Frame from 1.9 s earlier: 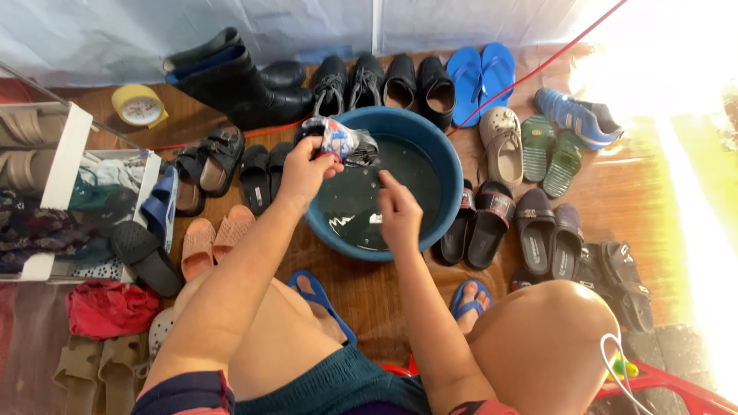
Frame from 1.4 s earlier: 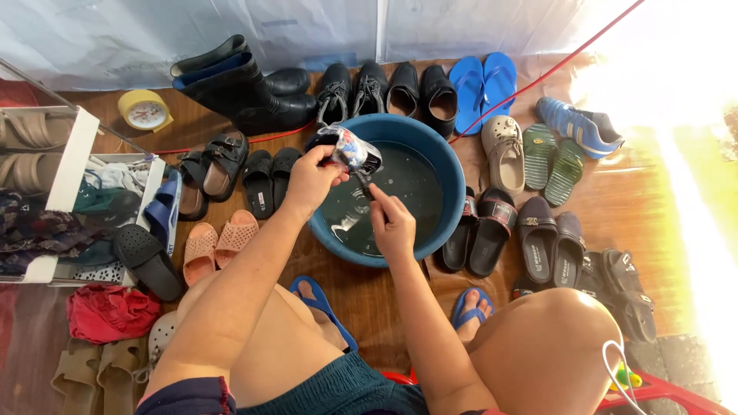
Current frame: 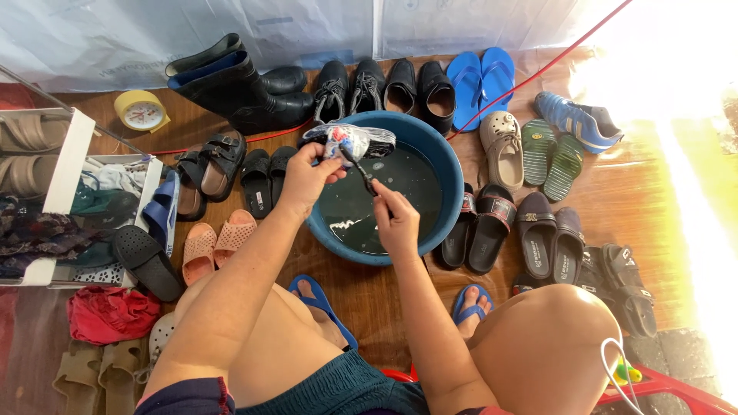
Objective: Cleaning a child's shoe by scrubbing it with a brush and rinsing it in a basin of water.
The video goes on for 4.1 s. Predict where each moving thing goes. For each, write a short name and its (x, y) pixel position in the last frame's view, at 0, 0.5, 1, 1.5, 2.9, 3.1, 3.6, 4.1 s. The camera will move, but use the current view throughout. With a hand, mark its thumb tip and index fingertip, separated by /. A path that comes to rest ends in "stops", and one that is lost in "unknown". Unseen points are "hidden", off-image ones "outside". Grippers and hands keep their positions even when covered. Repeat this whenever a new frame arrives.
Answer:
child's Captain America slide sandal: (349, 141) (353, 144) (346, 139) (346, 154) (346, 157) (346, 156) (344, 157) (350, 166)
black long-handled scrub brush: (362, 173) (393, 160) (407, 165) (376, 180) (379, 182) (386, 179) (365, 192) (366, 186)
left hand: (340, 159)/(335, 154) (347, 161)/(339, 162) (337, 152)/(332, 157) (319, 147)/(319, 152) (313, 145)/(317, 150) (312, 146)/(316, 150) (315, 146)/(320, 151) (333, 158)/(333, 162)
right hand: (377, 198)/(373, 182) (398, 194)/(397, 175) (413, 195)/(412, 179) (384, 196)/(376, 180) (390, 200)/(380, 186) (397, 196)/(388, 179) (379, 206)/(369, 193) (373, 199)/(367, 190)

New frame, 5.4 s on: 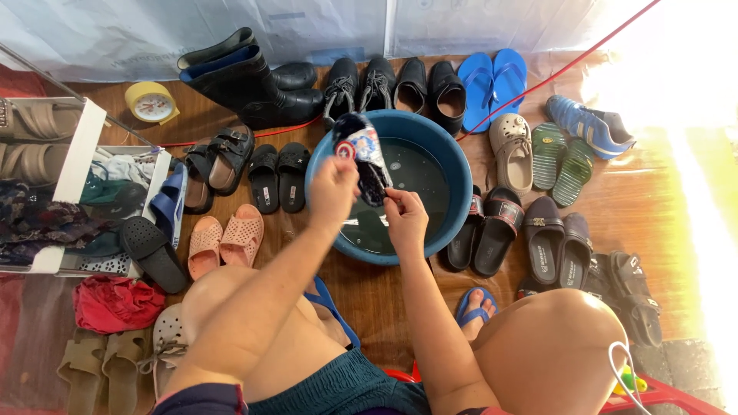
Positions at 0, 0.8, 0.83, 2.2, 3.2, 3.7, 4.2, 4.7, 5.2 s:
child's Captain America slide sandal: (363, 156) (353, 140) (352, 140) (362, 175) (364, 172) (356, 171) stops
black long-handled scrub brush: (382, 186) (376, 186) (376, 186) (414, 186) (415, 187) (405, 197) (396, 185) (397, 185) (401, 180)
left hand: (355, 168)/(356, 170) (333, 153)/(339, 157) (332, 152)/(338, 156) (369, 175)/(360, 178) (363, 173)/(358, 170) (357, 171)/(351, 169) (368, 178)/(360, 171) stops
right hand: (389, 202)/(387, 192) (385, 208)/(382, 195) (385, 208)/(382, 196) (432, 201)/(425, 190) (430, 204)/(423, 193) (424, 211)/(416, 203) (413, 205)/(406, 193) (416, 202)/(407, 192) (420, 201)/(413, 190)

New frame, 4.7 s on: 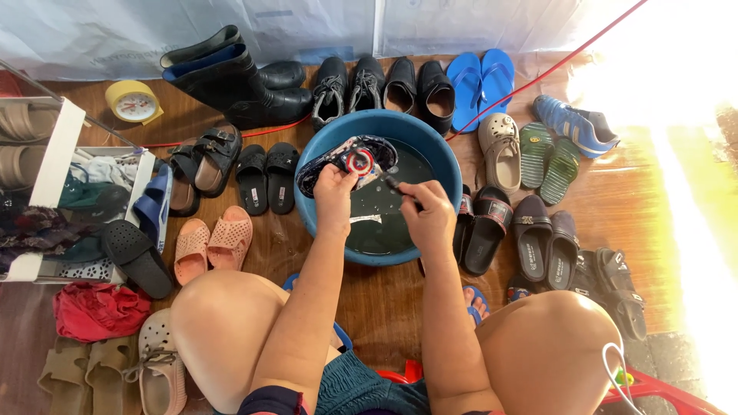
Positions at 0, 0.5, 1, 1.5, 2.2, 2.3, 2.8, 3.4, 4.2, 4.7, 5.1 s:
black long-handled scrub brush: (390, 181) (393, 176) (387, 181) (400, 179) (391, 177) (397, 177) (396, 175) (412, 162) stops
left hand: (357, 173)/(350, 165) (359, 174)/(352, 164) (349, 175)/(345, 165) (354, 182)/(351, 166) (360, 184)/(355, 167) (358, 183)/(353, 168) (353, 172)/(351, 168) (371, 162)/(361, 163) (365, 164)/(356, 161) (353, 160)/(347, 165) (340, 157)/(342, 165)
right hand: (409, 198)/(400, 188) (413, 197)/(405, 186) (414, 202)/(406, 191) (418, 199)/(411, 187) (411, 200)/(405, 187) (417, 198)/(411, 186) (413, 193)/(406, 180) (426, 193)/(421, 181) stops

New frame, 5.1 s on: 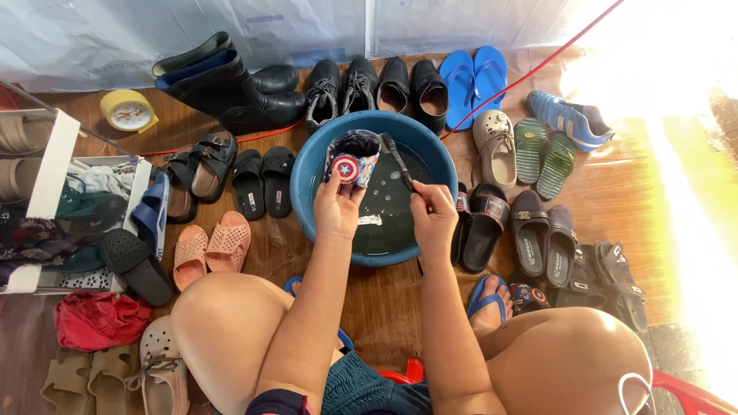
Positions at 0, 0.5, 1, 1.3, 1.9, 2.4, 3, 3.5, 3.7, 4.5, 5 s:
child's Captain America slide sandal: (351, 161) (358, 173) (366, 184) (354, 181) (360, 191) (353, 183) (348, 176) (346, 180) (347, 180) (336, 171) (336, 171)
black long-handled scrub brush: (402, 167) (399, 179) (404, 199) (409, 196) (395, 207) (394, 200) (416, 169) (413, 202) (397, 210) (365, 191) (393, 175)
left hand: (332, 166)/(335, 174) (353, 169)/(347, 176) (377, 184)/(367, 189) (366, 184)/(358, 192) (384, 194)/(346, 188) (370, 182)/(352, 186) (338, 174)/(334, 176) (315, 171)/(332, 178) (311, 171)/(333, 180) (302, 166)/(327, 174) (302, 165)/(326, 172)
right hand: (416, 195)/(414, 183) (420, 195)/(414, 186) (420, 210)/(411, 200) (428, 210)/(422, 200) (414, 218)/(408, 211) (410, 213)/(407, 206) (441, 199)/(436, 191) (417, 213)/(416, 205) (404, 221)/(398, 217) (381, 207)/(372, 196) (405, 199)/(399, 186)

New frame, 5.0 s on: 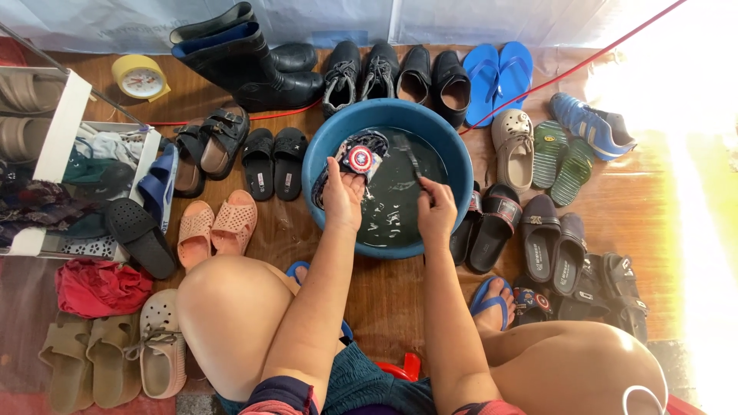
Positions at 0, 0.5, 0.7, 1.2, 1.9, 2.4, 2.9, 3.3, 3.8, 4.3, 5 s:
black long-handled scrub brush: (415, 168) (401, 204) (395, 179) (381, 172) (385, 173) (383, 175) (384, 181) (382, 178) (400, 206) (389, 166) (374, 182)
left hand: (325, 149)/(346, 158) (324, 152)/(340, 158) (320, 153)/(337, 157) (310, 155)/(333, 160) (306, 159)/(336, 166) (325, 154)/(337, 162) (336, 163)/(341, 163) stops
right hand: (425, 194)/(420, 180) (410, 220)/(405, 213) (412, 208)/(403, 191) (397, 203)/(390, 187) (400, 202)/(392, 187) (396, 205)/(389, 190) (396, 209)/(391, 195) (395, 208)/(388, 193) (407, 222)/(403, 212) (406, 201)/(398, 181) (389, 209)/(382, 192)

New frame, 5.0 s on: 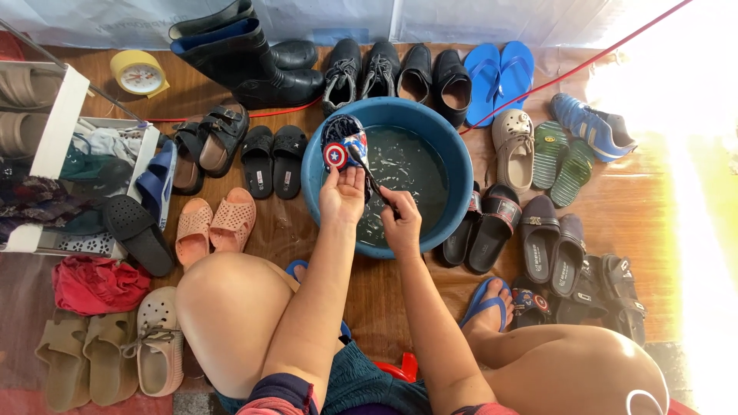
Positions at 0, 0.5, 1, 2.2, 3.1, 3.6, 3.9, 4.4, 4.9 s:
child's Captain America slide sandal: (345, 150) (346, 151) (361, 166) (364, 171) (359, 172) (358, 174) (362, 176) (367, 176) (377, 179)
black long-handled scrub brush: (372, 181) (381, 176) (398, 218) (413, 176) (407, 221) (428, 155) (426, 172) (429, 170) (428, 166)
left hand: (331, 162)/(339, 164) (333, 165)/(340, 165) (339, 167)/(341, 174) (355, 174)/(348, 173) (350, 177)/(342, 176) (350, 177)/(341, 178) (356, 179)/(344, 181) (360, 180)/(351, 180) (370, 179)/(364, 178)
right hand: (387, 208)/(380, 191) (394, 207)/(389, 186) (411, 227)/(407, 223) (446, 189)/(428, 181) (416, 225)/(414, 223) (453, 176)/(460, 164) (446, 175)/(454, 170) (443, 169)/(450, 166) (442, 165)/(447, 164)

